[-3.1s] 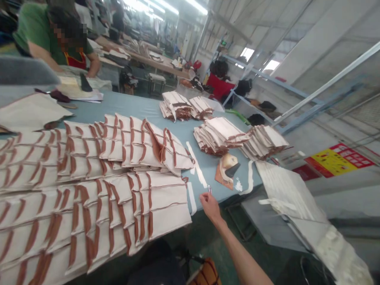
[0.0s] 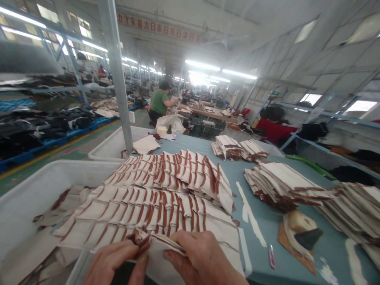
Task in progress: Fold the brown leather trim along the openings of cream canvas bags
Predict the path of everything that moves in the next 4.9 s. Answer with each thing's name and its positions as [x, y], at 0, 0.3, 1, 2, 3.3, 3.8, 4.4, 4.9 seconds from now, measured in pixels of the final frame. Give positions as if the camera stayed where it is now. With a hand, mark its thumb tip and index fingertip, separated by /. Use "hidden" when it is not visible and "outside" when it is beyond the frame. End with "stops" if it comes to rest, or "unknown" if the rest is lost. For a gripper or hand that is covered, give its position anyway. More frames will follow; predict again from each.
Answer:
cream canvas bag with brown leather trim: [159, 260] outside outside outside outside outside outside outside
right hand: [159, 257]/[171, 258] [146, 278]/[159, 274] outside outside outside outside outside outside

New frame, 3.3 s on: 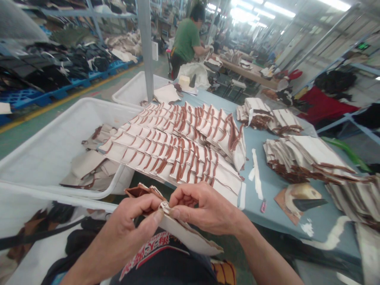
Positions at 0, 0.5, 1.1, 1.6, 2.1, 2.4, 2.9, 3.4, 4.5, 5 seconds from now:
cream canvas bag with brown leather trim: [171, 220] [169, 210] [160, 197] [170, 207] [172, 222] [168, 225] [167, 218] [154, 231] [155, 230] [161, 220]
left hand: [162, 207]/[158, 229] [162, 198]/[164, 216] [163, 195]/[169, 206] [163, 194]/[166, 210] [166, 198]/[162, 216] [163, 204]/[159, 223] [155, 200]/[158, 214] [138, 203]/[143, 213] [142, 199]/[142, 215] [151, 188]/[139, 214]
right hand: [162, 220]/[172, 215] [168, 202]/[170, 207] [170, 191]/[169, 195] [170, 193]/[174, 198] [168, 198]/[173, 195] [158, 202]/[170, 193] [170, 202]/[156, 187] [154, 207]/[140, 190] [160, 203]/[156, 204] [159, 191]/[155, 188]

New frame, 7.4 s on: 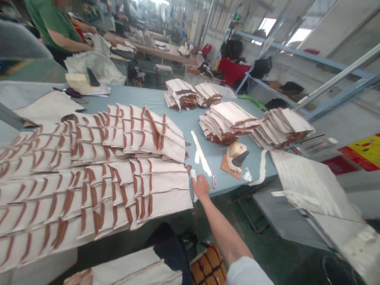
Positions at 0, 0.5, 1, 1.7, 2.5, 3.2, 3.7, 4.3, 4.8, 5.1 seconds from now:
short white fabric strip: [194, 184] [190, 173] hidden hidden hidden hidden hidden hidden hidden hidden
right hand: [192, 177]/[196, 175] [187, 169]/[188, 177] outside unknown

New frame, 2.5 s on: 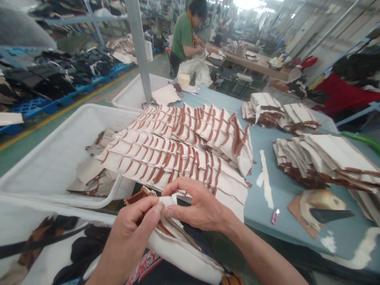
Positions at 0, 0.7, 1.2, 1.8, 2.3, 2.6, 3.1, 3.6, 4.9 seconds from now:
cream canvas bag with brown leather trim: [173, 244] [167, 232] [162, 243] [157, 229] [152, 232] [153, 230] [149, 221] [154, 238] [139, 234]
short white fabric strip: [170, 204] [177, 211] [181, 225] [168, 228] [164, 232] [166, 231] [166, 231] [171, 256] outside
left hand: [162, 204]/[168, 216] [163, 220]/[163, 205] [159, 227]/[157, 246] [160, 214]/[146, 244] [156, 215]/[137, 245] [152, 212]/[138, 243] [156, 223]/[162, 234] [152, 225]/[153, 244] [131, 246]/[149, 248]
right hand: [160, 209]/[162, 200] [174, 199]/[177, 206] [176, 212]/[182, 220] [164, 219]/[173, 228] [154, 223]/[168, 227] [159, 222]/[169, 226] [156, 218]/[169, 222] [153, 224]/[169, 228] [141, 257]/[153, 245]

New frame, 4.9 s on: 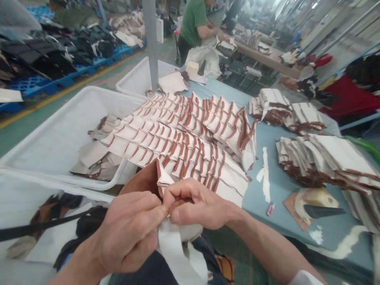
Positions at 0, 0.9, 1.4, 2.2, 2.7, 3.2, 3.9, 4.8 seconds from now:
cream canvas bag with brown leather trim: [160, 207] [166, 217] [168, 226] [167, 224] [170, 235] [167, 219] [163, 227] [164, 234]
short white fabric strip: [172, 252] [183, 264] [171, 263] [175, 261] [180, 265] [158, 250] hidden hidden
left hand: [152, 217]/[171, 219] [174, 219]/[146, 242] [165, 222]/[144, 242] [161, 224]/[144, 248] [159, 248]/[141, 271] [131, 204]/[122, 228] [167, 188]/[165, 211] [153, 182]/[147, 205]
right hand: [164, 226]/[173, 218] [170, 227]/[177, 231] [166, 229]/[174, 237] [175, 228]/[175, 236] [164, 246]/[177, 224] [192, 208]/[198, 204] [181, 188]/[189, 192] [160, 203]/[173, 193]

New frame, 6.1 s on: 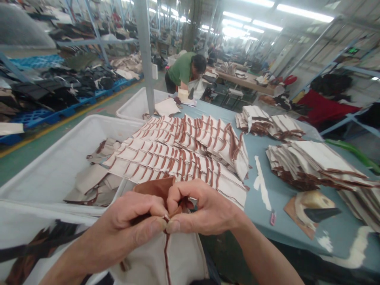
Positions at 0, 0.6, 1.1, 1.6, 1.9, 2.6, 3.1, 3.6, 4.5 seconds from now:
cream canvas bag with brown leather trim: [163, 245] [158, 241] [159, 236] [173, 227] [174, 227] [178, 228] [170, 234] [163, 230] [179, 211]
left hand: [166, 217]/[156, 236] [164, 208]/[163, 227] [157, 206]/[158, 220] [166, 191]/[163, 207] [162, 194]/[164, 207] [159, 207]/[176, 205] [159, 205]/[162, 213] [161, 195]/[162, 205] [156, 192]/[146, 215]
right hand: [157, 238]/[175, 218] [175, 202]/[177, 215] [179, 202]/[172, 208] [178, 196]/[179, 198] [176, 199]/[176, 202] [176, 203]/[180, 206] [179, 210]/[177, 216] [172, 206]/[174, 209] [197, 204]/[202, 199]

